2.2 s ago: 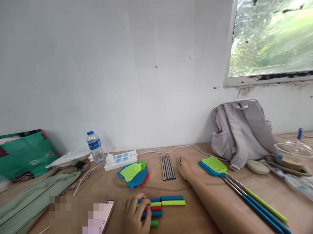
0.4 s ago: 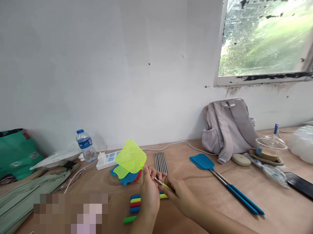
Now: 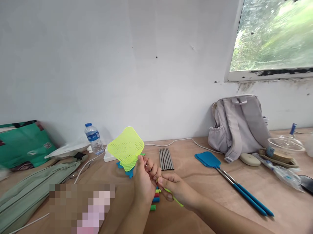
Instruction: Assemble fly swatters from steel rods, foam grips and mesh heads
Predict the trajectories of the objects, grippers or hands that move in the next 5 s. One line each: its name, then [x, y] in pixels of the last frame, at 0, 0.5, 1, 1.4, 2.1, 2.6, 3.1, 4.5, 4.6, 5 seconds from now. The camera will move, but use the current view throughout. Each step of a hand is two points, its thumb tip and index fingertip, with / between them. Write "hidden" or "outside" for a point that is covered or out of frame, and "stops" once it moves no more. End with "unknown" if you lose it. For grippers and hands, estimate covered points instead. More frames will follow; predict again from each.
yellow-green mesh swatter head: [126, 146] [121, 143] [37, 154] [93, 135] [140, 135] [156, 142] [132, 159] stops
yellow-green foam grip: [175, 199] [171, 194] [191, 190] [177, 196] [169, 196] [172, 195] stops
steel rod: [151, 174] [147, 172] [104, 167] [120, 173] [136, 184] [148, 173] [111, 169] [173, 158] stops
blue foam grip: [255, 200] [255, 200] [255, 200] [255, 200] [255, 200] [255, 200] [255, 200] [255, 200] [255, 200] [242, 186]
left hand: [142, 152]/[146, 166] [137, 152]/[142, 165] [74, 153]/[83, 161] [111, 145]/[111, 151] [144, 149]/[142, 157] [154, 155]/[148, 164] [95, 154]/[92, 155] [115, 150]/[112, 150] [118, 151]/[116, 151] [143, 158]/[142, 162]
right hand: [159, 178]/[164, 190] [161, 175]/[166, 193] [185, 181]/[187, 190] [183, 196]/[183, 195] [174, 188]/[173, 189] [162, 150]/[162, 155] [140, 155]/[142, 160] [181, 160]/[180, 158] [188, 163]/[187, 161] [233, 180]/[231, 179]

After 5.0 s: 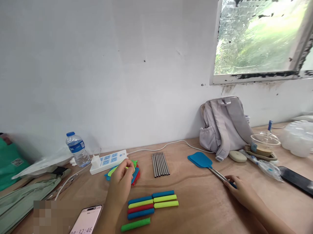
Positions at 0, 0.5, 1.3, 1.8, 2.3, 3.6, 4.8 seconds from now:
blue mesh swatter head: [201, 159] [202, 140] [209, 149] [190, 139] [199, 135] [183, 133] [108, 180]
blue foam grip: [233, 185] [213, 183] [168, 178] [185, 188] hidden [170, 208] [172, 211]
steel rod: [219, 174] [220, 161] [182, 168] [187, 164] [191, 170] [194, 175] [196, 177]
left hand: [133, 168]/[132, 173] [141, 170]/[139, 176] [159, 184]/[165, 183] [183, 181]/[187, 201] unknown
right hand: [225, 180]/[223, 179] [221, 169]/[221, 168] [180, 164]/[185, 169] [181, 154]/[191, 162] [189, 145]/[199, 155] [185, 148]/[185, 155] [186, 166]/[184, 163]

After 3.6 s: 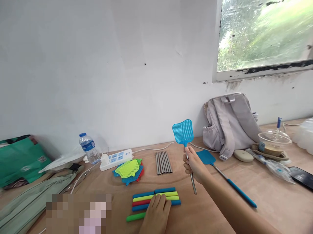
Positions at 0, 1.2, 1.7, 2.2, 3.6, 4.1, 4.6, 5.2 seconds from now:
blue mesh swatter head: [183, 132] [114, 176] [124, 169] stops
steel rod: [191, 173] [196, 174] [170, 160] stops
blue mesh swatter head: [206, 157] [206, 157] [206, 157] [206, 157] [277, 160] [226, 159] [190, 168] [188, 177]
blue foam grip: [242, 193] [242, 193] [242, 193] hidden hidden [172, 210] [174, 213] [169, 207]
steel rod: [220, 172] [220, 172] [220, 172] [220, 171] [252, 198] [246, 208] hidden hidden
left hand: [160, 209]/[169, 206] [115, 172]/[113, 172] [124, 169]/[114, 170] unknown
right hand: [184, 147]/[185, 154] [187, 164]/[185, 161] [171, 159]/[171, 155] [222, 174]/[225, 177] [258, 166]/[267, 183] [232, 177]/[232, 187] [204, 183]/[211, 191] [204, 188]/[209, 195]

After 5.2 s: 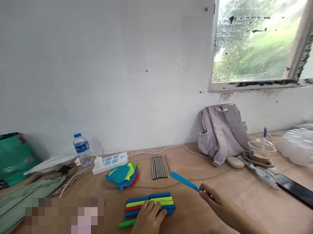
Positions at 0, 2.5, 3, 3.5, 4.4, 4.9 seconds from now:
blue mesh swatter head: [184, 181] [121, 172] stops
steel rod: hidden [178, 159] [169, 164] [168, 167] stops
right hand: [199, 192]/[203, 200] [175, 160]/[175, 157] [168, 164]/[165, 163] [174, 168]/[171, 167] [184, 232]/[173, 221] [186, 233]/outside

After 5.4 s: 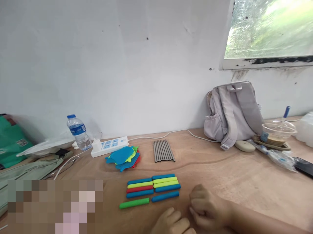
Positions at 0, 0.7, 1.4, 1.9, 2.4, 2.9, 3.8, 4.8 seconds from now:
blue foam grip: [166, 196] [169, 196] [176, 204] [178, 204] [176, 202] [178, 206] [176, 210] [186, 211]
steel rod: [172, 151] [171, 151] [194, 163] [207, 190] [208, 187] [208, 195] [194, 197] [194, 203]
left hand: [189, 224]/[184, 233] [168, 209]/[169, 191] [173, 207]/[179, 209] [174, 207]/[180, 209] [173, 205]/[178, 207] [175, 209]/[180, 210] [175, 211]/[178, 216] [181, 216]/[183, 212]
right hand: [191, 208]/[203, 215] [178, 159]/[174, 161] [196, 175]/[191, 176] [193, 200]/[186, 196] [195, 197]/[194, 193] [196, 208]/[193, 202] [197, 199]/[193, 198] [189, 202]/[189, 205]

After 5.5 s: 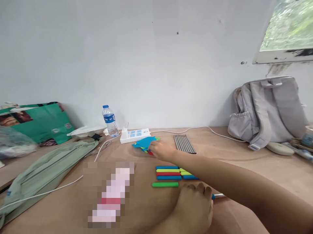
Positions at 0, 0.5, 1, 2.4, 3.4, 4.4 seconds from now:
blue mesh swatter head: [145, 143] [237, 147] [257, 184] [253, 182] [257, 177] [256, 176]
steel rod: [220, 196] [226, 191] [224, 190] [224, 191] [224, 188] [223, 186]
left hand: [212, 203]/[209, 196] [208, 198]/[210, 198] [206, 195]/[209, 198] [209, 199]/[210, 195] [208, 199]/[211, 187] [210, 196]/[213, 190]
right hand: [151, 149]/[151, 152] [248, 140]/[245, 138] [254, 198]/[235, 179] [251, 175]/[248, 171] [252, 169]/[248, 170] [251, 166]/[251, 173]

